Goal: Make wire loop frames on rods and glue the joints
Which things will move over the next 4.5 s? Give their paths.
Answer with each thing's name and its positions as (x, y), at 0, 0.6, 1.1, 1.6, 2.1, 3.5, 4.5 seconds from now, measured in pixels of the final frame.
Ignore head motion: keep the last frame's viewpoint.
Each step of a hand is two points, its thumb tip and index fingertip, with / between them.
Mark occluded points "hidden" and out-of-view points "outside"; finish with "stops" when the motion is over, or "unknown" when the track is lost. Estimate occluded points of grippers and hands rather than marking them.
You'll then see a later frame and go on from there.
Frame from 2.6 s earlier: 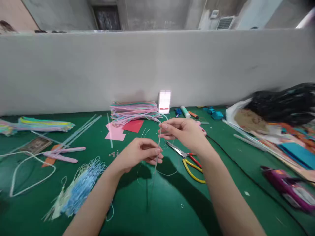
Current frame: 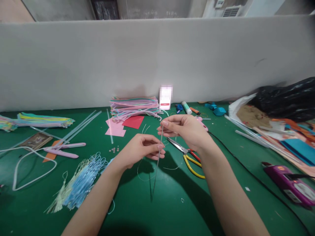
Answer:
bundle of thin straight metal rods: (157, 165) (163, 170) (162, 175) (161, 178) (166, 184) (175, 188) (167, 190)
thin curved wire piece: (138, 168) (139, 164) (137, 161) (141, 162) (147, 166) (157, 176) (157, 176)
thin curved wire piece: (179, 161) (183, 159) (180, 158) (176, 159) (183, 167) (189, 176) (189, 176)
left hand: (167, 147)/(165, 149) (146, 147)/(145, 143) (143, 141)/(143, 142) (148, 140)/(148, 139) (155, 145)/(155, 144) (136, 165)/(142, 170) (163, 160)/(162, 157)
right hand: (161, 122)/(161, 125) (157, 130)/(159, 131) (154, 136)/(156, 137) (151, 141)/(153, 142) (158, 147)/(161, 148) (169, 155)/(170, 159) (168, 150)/(169, 152)

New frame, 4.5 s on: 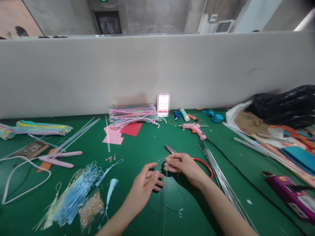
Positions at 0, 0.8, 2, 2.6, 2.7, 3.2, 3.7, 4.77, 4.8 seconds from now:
bundle of thin straight metal rods: (163, 203) (173, 207) (167, 200) (165, 200) (165, 201) (165, 202) (165, 202) (166, 209) (166, 209)
thin curved wire piece: (154, 187) (154, 187) (167, 173) (154, 166) (154, 167) (155, 171) (154, 170) (146, 171) (145, 169)
left hand: (160, 170)/(159, 166) (167, 172)/(165, 178) (173, 184)/(172, 190) (154, 165)/(153, 173) (155, 165)/(153, 174) (169, 189)/(162, 184) (168, 188)/(162, 183) (154, 173)/(151, 177) (152, 171)/(149, 175)
right hand: (165, 159)/(166, 161) (171, 157)/(172, 159) (177, 151)/(176, 152) (173, 154)/(174, 155) (173, 154)/(174, 156) (171, 155)/(173, 156) (174, 154)/(174, 155) (167, 158)/(168, 160) (167, 159)/(168, 161)

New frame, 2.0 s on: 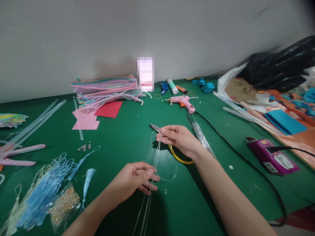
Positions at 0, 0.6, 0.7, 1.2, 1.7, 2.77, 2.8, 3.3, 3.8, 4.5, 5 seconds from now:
bundle of thin straight metal rods: (152, 180) (151, 179) (151, 180) (151, 182) (151, 182) (152, 186) (152, 186) (145, 191) stops
thin curved wire piece: (149, 156) (133, 151) (134, 152) (135, 156) (135, 156) (124, 159) (122, 157) (106, 144) (110, 149) (111, 150) (114, 150)
left hand: (155, 167)/(156, 171) (133, 150)/(133, 159) (134, 151)/(134, 159) (151, 173)/(144, 168) (150, 173)/(145, 166) (133, 160)/(131, 163) (131, 157)/(129, 161) (118, 146)/(121, 149) (115, 147)/(125, 156) (118, 148)/(126, 158) (121, 148)/(127, 158)
right hand: (161, 131)/(160, 132) (157, 134)/(158, 135) (156, 135)/(158, 136) (155, 135)/(157, 136) (157, 134)/(158, 135) (150, 140)/(152, 142) (150, 140)/(151, 142) (134, 156)/(128, 153) (136, 165)/(132, 162) (136, 164)/(134, 159) (138, 159)/(133, 156)

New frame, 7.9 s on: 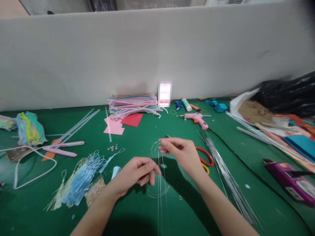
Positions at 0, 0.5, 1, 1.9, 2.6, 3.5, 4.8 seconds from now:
thin curved wire piece: (152, 161) (152, 164) (150, 164) (146, 151) (146, 143) (148, 149) (147, 164)
thin curved wire piece: (155, 160) (153, 163) (151, 164) (147, 151) (146, 142) (149, 149) (176, 162)
left hand: (158, 163)/(160, 176) (158, 164)/(158, 180) (157, 160)/(158, 171) (147, 151)/(150, 159) (148, 151)/(156, 155) (155, 161)/(160, 160) (150, 157)/(151, 159)
right hand: (162, 142)/(158, 142) (158, 148)/(155, 147) (158, 147)/(159, 151) (172, 138)/(174, 142) (179, 134)/(181, 138) (177, 135)/(178, 139) (168, 151)/(172, 156)

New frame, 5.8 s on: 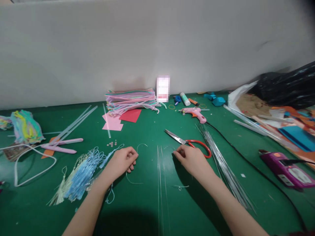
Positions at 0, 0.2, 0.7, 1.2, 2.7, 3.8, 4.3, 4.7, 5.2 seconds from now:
bundle of thin straight metal rods: (161, 187) (161, 187) (161, 187) (161, 187) (161, 187) (161, 187) (163, 193) (159, 189) (158, 181)
thin curved wire piece: (131, 163) (142, 165) (144, 164) (144, 167) (143, 165) (148, 158) (142, 166) (137, 169) (151, 174)
thin curved wire piece: (183, 165) (183, 167) (182, 168) (179, 171) (178, 167) (174, 163) (173, 159) (172, 163) (172, 167)
left hand: (140, 155)/(138, 159) (149, 156)/(146, 161) (152, 169)/(151, 151) (158, 188)/(158, 147) (155, 186)/(153, 143) (154, 164)/(152, 166) (169, 155)/(164, 148) (164, 153)/(159, 150) (156, 141)/(158, 144)
right hand: (174, 152)/(177, 156) (173, 151)/(173, 153) (171, 163)/(167, 152) (164, 172)/(161, 152) (171, 184)/(167, 147) (168, 156)/(169, 158) (171, 152)/(169, 155) (168, 153)/(166, 154) (152, 164)/(151, 169)

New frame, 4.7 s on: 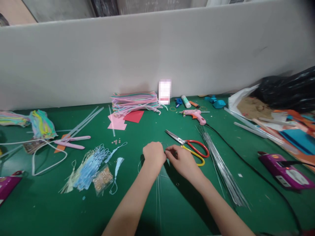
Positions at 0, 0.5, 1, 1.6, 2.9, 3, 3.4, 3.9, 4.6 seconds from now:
bundle of thin straight metal rods: (158, 185) (157, 174) (142, 159) (142, 162) (143, 172) (143, 172) (146, 163) (152, 154) (158, 150)
thin curved wire piece: (139, 165) (150, 169) (138, 162) (137, 161) (138, 164) (137, 164) (136, 165) (140, 166) hidden
thin curved wire piece: (171, 161) (171, 164) (170, 168) (170, 168) (165, 158) (167, 154) (159, 155) (157, 155) hidden
left hand: (164, 152)/(159, 149) (156, 139)/(158, 142) (144, 132)/(146, 133) (146, 134)/(147, 136) (144, 137)/(145, 139) (144, 137)/(146, 139) (147, 136)/(148, 136) (153, 132)/(154, 131) (161, 137)/(161, 132)
right hand: (168, 151)/(166, 153) (152, 159)/(151, 164) (156, 154)/(158, 146) (154, 164)/(157, 143) (160, 153)/(161, 157) (162, 150)/(162, 155) (153, 145)/(153, 144) (154, 141)/(152, 139) (162, 143)/(159, 142)

